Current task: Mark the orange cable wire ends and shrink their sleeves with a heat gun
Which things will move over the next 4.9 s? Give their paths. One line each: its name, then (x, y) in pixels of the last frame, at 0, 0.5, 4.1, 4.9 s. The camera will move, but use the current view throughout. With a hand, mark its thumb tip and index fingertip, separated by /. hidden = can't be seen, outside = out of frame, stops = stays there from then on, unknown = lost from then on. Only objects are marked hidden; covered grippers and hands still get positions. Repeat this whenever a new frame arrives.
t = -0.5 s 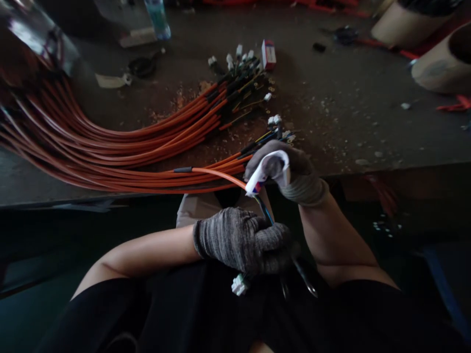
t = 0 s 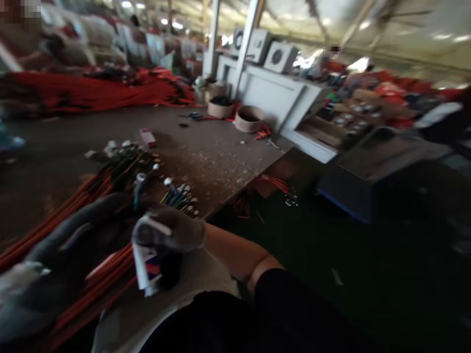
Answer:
white glue tube: (175, 214) (196, 188) (112, 222) (124, 248)
orange cable with connector: (114, 263) (129, 245) (24, 324) (53, 310)

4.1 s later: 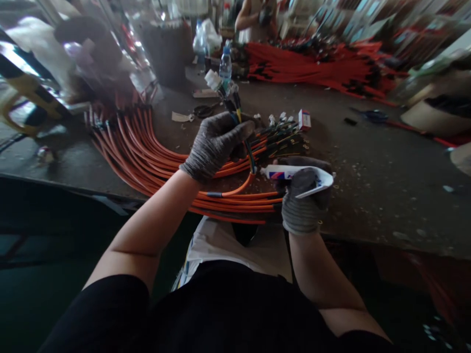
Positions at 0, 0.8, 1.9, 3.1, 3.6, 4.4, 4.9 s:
white glue tube: (298, 175) (291, 199) (367, 195) (320, 173) (352, 179) (322, 173) (298, 185)
orange cable with connector: (228, 194) (237, 199) (255, 192) hidden hidden hidden hidden
orange cable with connector: hidden hidden hidden (253, 183) (273, 166) (256, 178) (250, 201)
left hand: (256, 120)/(247, 122) (292, 279)/(289, 257) (254, 196)/(256, 191) (275, 178)/(272, 174) (305, 162)/(301, 159) (278, 147)/(278, 153) (264, 178)/(267, 156)
right hand: (296, 165)/(283, 165) (294, 192)/(273, 198) (375, 177)/(352, 160) (328, 162)/(315, 161) (364, 159)/(338, 160) (336, 165)/(317, 168) (300, 177)/(281, 184)

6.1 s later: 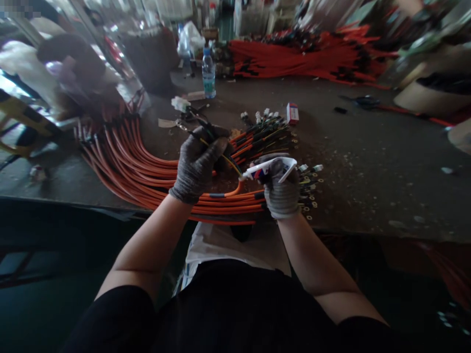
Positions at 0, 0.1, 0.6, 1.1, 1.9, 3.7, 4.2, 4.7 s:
white glue tube: (271, 167) (277, 174) (275, 202) (302, 194) (338, 184) (318, 162) (281, 163) (283, 164)
orange cable with connector: (224, 194) (221, 198) (231, 202) (232, 197) hidden hidden hidden hidden
orange cable with connector: hidden hidden hidden hidden (243, 155) (242, 161) (237, 184) (236, 173)
left hand: (230, 140)/(226, 135) (245, 182)/(250, 176) (296, 291)/(293, 276) (216, 196)/(220, 192) (265, 155)/(262, 150) (283, 148)/(277, 134) (252, 159)/(263, 142) (263, 141)/(255, 130)
right hand: (275, 156)/(263, 165) (277, 165)/(265, 173) (272, 203)/(264, 209) unknown

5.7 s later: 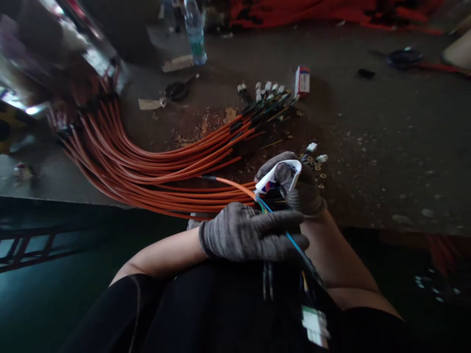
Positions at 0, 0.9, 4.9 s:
white glue tube: (278, 174) hidden (293, 169)
left hand: (287, 245)/(298, 231) (217, 179)/(214, 174) (267, 155)/(256, 147)

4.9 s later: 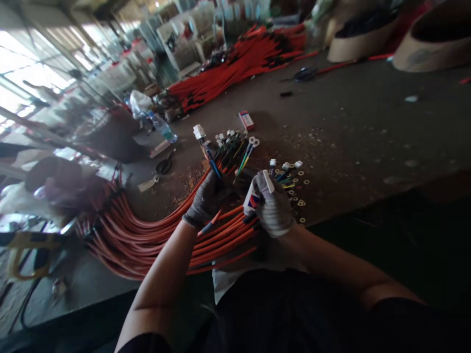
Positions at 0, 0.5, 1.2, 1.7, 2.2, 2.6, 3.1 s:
white glue tube: (258, 189) (253, 194) (247, 201) (230, 210) (226, 201) (219, 206) (241, 215)
orange cable with connector: (210, 206) (209, 205) (206, 233) (201, 243) (193, 245) (195, 242) (206, 240)
left hand: (233, 188)/(224, 186) (237, 192)/(228, 189) (184, 219)/(205, 197) (179, 235)/(199, 197) (159, 194)/(168, 193) (163, 189)/(169, 190) (284, 300)/(298, 296)

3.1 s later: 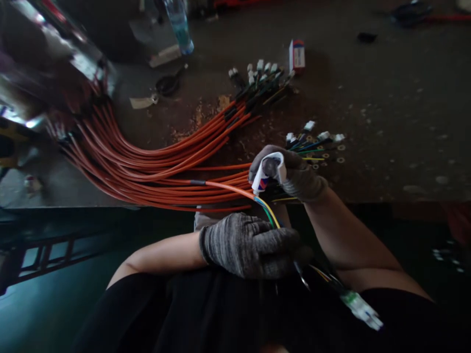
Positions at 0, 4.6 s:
white glue tube: (268, 169) (250, 167)
left hand: (286, 260)/(303, 261) (249, 93)/(228, 70)
right hand: (266, 167)/(258, 172) (252, 159)/(244, 157)

